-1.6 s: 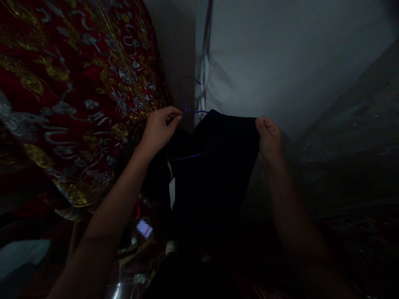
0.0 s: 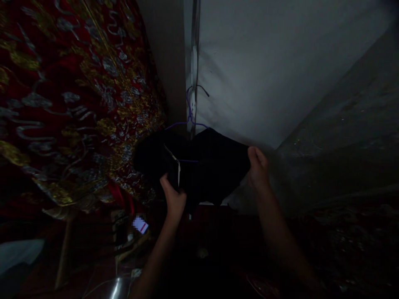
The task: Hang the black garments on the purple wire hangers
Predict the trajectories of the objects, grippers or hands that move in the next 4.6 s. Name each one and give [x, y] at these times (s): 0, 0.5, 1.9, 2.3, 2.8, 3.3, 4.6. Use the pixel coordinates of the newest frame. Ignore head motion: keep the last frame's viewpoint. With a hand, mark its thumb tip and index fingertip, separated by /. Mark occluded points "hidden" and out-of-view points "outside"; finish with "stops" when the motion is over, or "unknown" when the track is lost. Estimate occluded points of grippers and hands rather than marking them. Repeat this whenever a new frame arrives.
black garment: [199, 170] [189, 166] [190, 165] [188, 167] [193, 201] [185, 200] [201, 175]
left hand: [180, 189]/[170, 173] [186, 196]/[171, 178] [188, 145]/[190, 148] [146, 170]/[144, 177] [189, 179]/[191, 172] [164, 202]/[161, 205] [165, 137]/[172, 134]
right hand: [249, 147]/[246, 154] [188, 196]/[189, 201] [192, 147]/[191, 157] [188, 182]/[188, 193] [195, 182]/[187, 181] [193, 154]/[194, 160] [245, 152]/[253, 135]

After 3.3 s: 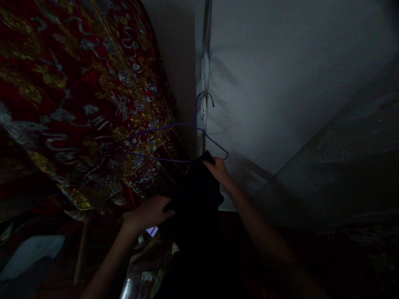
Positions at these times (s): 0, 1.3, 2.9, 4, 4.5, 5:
black garment: [196, 208] [213, 183] [208, 180] [182, 246] [227, 200] [211, 191]
purple wire hanger: [190, 135] [204, 135] [199, 131] [204, 195] [235, 121] [210, 129]
left hand: [175, 209]/[172, 212] [176, 143]/[182, 140] [178, 140]/[180, 138] [235, 195]/[238, 183] [167, 181]/[179, 186] [171, 196]/[169, 190]
right hand: [204, 160]/[204, 166] [261, 159]/[270, 141] [284, 140]/[258, 148] [232, 176]/[228, 169] [312, 143]/[303, 149] [275, 156]/[271, 155]

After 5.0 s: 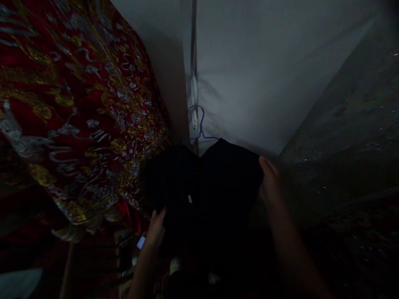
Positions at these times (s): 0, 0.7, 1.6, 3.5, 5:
black garment: [206, 195] [182, 188] [197, 177] [208, 173] [197, 205]
right hand: [258, 158]/[255, 158] [207, 207]/[210, 215] [204, 209]/[206, 211] [204, 191]/[209, 198] [218, 165]/[218, 169]

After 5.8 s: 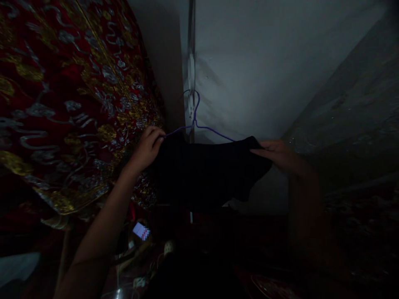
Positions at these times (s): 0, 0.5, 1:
black garment: [206, 173] [214, 181] [224, 191]
purple wire hanger: [196, 131] [201, 134] [207, 133]
left hand: [164, 140]/[167, 138] [173, 141]/[173, 136] [192, 135]/[200, 136]
right hand: [249, 149]/[248, 151] [263, 142]/[235, 151] [262, 180]/[254, 176]

